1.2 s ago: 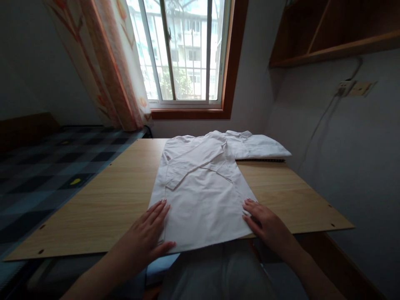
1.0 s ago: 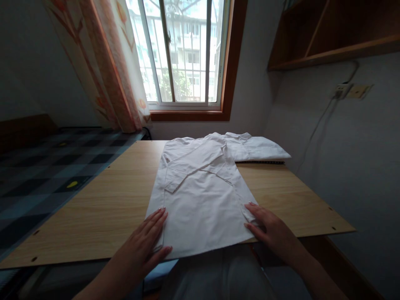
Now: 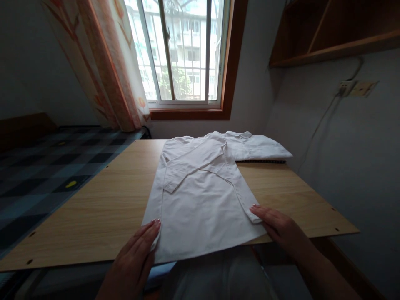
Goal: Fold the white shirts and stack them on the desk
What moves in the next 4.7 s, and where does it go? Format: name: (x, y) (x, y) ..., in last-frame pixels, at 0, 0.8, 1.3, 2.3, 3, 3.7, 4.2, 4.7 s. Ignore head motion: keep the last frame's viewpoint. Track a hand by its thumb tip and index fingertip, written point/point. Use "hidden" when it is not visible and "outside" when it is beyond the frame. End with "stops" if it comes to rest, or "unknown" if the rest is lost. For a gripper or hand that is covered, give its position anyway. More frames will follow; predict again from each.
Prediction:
white collared shirt: (200, 192) (200, 192) (200, 192) (200, 193) (200, 192) (201, 198) (201, 203) (202, 199)
right hand: (265, 222)/(249, 212) (272, 227)/(255, 220) (268, 223)/(256, 218) (226, 179)/(227, 169) (251, 226)/(243, 207) (272, 245)/(258, 232) (276, 246)/(271, 245) (230, 146)/(229, 145)

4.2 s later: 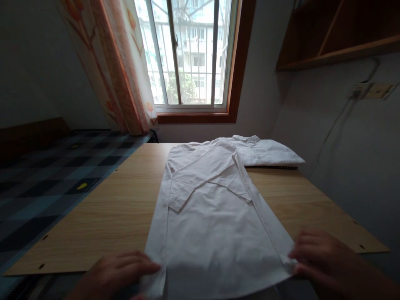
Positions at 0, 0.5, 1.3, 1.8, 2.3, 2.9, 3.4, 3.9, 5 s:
white collared shirt: (211, 210) (209, 205) (206, 194) (207, 191) (212, 216) (215, 224) (214, 223) (214, 221) (212, 198)
left hand: (148, 272)/(158, 259) (167, 154)/(166, 155) (174, 147)/(172, 151) (167, 129)/(165, 130) (138, 214)/(145, 210) (157, 249)/(180, 224) (159, 170)/(154, 186) (169, 172)/(166, 180) (163, 149)/(165, 154)
right hand: (294, 261)/(288, 260) (239, 150)/(237, 149) (228, 143)/(228, 142) (234, 131)/(234, 126) (267, 187)/(260, 186) (269, 228)/(249, 218) (256, 171)/(255, 175) (241, 167)/(244, 173) (248, 145)/(248, 144)

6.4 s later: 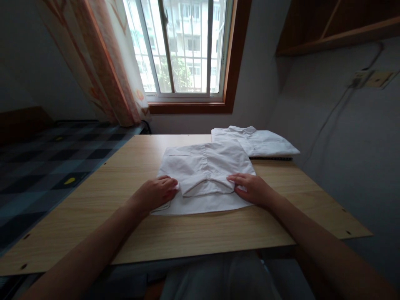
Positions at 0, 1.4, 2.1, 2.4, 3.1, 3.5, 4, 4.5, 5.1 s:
white collared shirt: (204, 177) (207, 190) (203, 181) (203, 180) (204, 180) (206, 183) (206, 184) (205, 184) (205, 187)
left hand: (176, 190)/(176, 189) (181, 205)/(194, 200) (178, 200)/(184, 184) (177, 199)/(181, 190) (176, 199)/(180, 196) (179, 207)/(181, 204) (172, 197)/(171, 200) (175, 207)/(181, 202) (173, 211)/(178, 208)
right hand: (236, 188)/(227, 180) (243, 192)/(234, 186) (234, 191)/(224, 181) (235, 187)/(230, 182) (238, 183)/(234, 180) (243, 192)/(241, 192) (247, 198)/(236, 193) (248, 201)/(243, 201) (252, 207)/(240, 196)

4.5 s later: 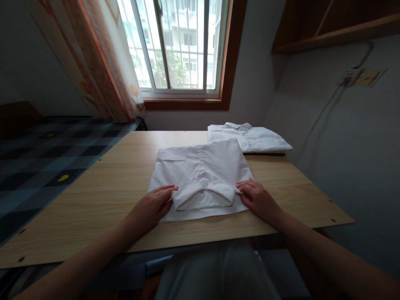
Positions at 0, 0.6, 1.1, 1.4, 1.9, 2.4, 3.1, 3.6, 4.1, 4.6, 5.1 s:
white collared shirt: (201, 179) (201, 182) (196, 177) (195, 167) (193, 167) (194, 169) stops
left hand: (172, 201)/(178, 196) (169, 205)/(174, 202) (164, 199)/(171, 192) (165, 183)/(175, 176) (173, 186)/(189, 177) (179, 191)/(191, 171) (174, 189)/(190, 179) (178, 186)/(186, 186) (167, 199)/(169, 188) (160, 201)/(162, 201) (164, 203)/(168, 195)
right hand: (242, 194)/(238, 194) (246, 200)/(234, 190) (231, 188)/(223, 187) (227, 177)/(219, 175) (222, 179)/(212, 176) (219, 178)/(211, 175) (222, 190)/(214, 187) (223, 189)/(216, 187) (230, 190)/(219, 184) (231, 188)/(223, 185) (233, 190)/(225, 188)

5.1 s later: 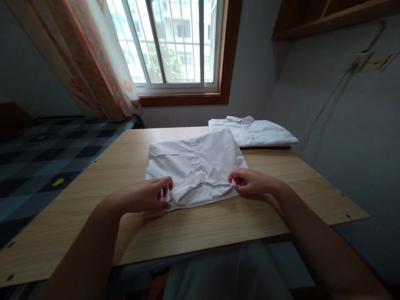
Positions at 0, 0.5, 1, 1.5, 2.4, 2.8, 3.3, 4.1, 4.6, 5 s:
left hand: (166, 205)/(170, 196) (176, 192)/(178, 192) (177, 204)/(181, 198) (184, 206)/(207, 196) (184, 192)/(196, 196) (197, 209)/(205, 189) (224, 194)/(222, 176) (221, 198)/(228, 182) (224, 196)/(231, 183) (221, 202)/(229, 185)
right hand: (239, 188)/(231, 186) (228, 189)/(224, 186) (233, 192)/(230, 191) (229, 193)/(223, 189) (222, 187)/(224, 187) (231, 189)/(224, 182) (232, 188)/(227, 185) (237, 166)/(236, 171) (241, 163)/(247, 168) (247, 165)/(249, 171)

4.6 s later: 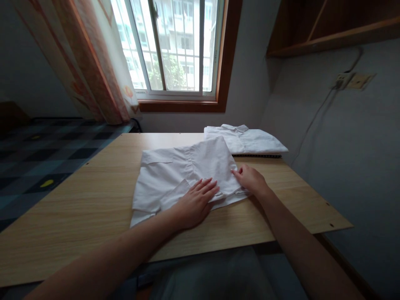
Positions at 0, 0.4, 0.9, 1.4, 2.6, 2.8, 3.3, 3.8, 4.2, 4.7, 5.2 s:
white collared shirt: (186, 178) (187, 179) (188, 181) (194, 196) (192, 195) (192, 195) (192, 195) (193, 195) (188, 196) stops
left hand: (213, 203)/(220, 190) (210, 208)/(219, 192) (213, 211)/(222, 196) (210, 203)/(220, 188) (181, 165)/(176, 157) (176, 163)/(172, 157) (168, 160)/(162, 155) (171, 156)/(175, 150) (172, 183)/(174, 172) (149, 214)/(149, 195) (148, 216)/(150, 197)
right hand: (232, 171)/(239, 176) (238, 173)/(240, 179) (239, 178)/(239, 180) (236, 174)/(242, 175) (197, 160)/(200, 154) (201, 159)/(204, 152) (212, 155)/(220, 149) (222, 154)/(220, 150) (222, 154)/(220, 150) (216, 155)/(220, 149) (217, 155)/(220, 151)

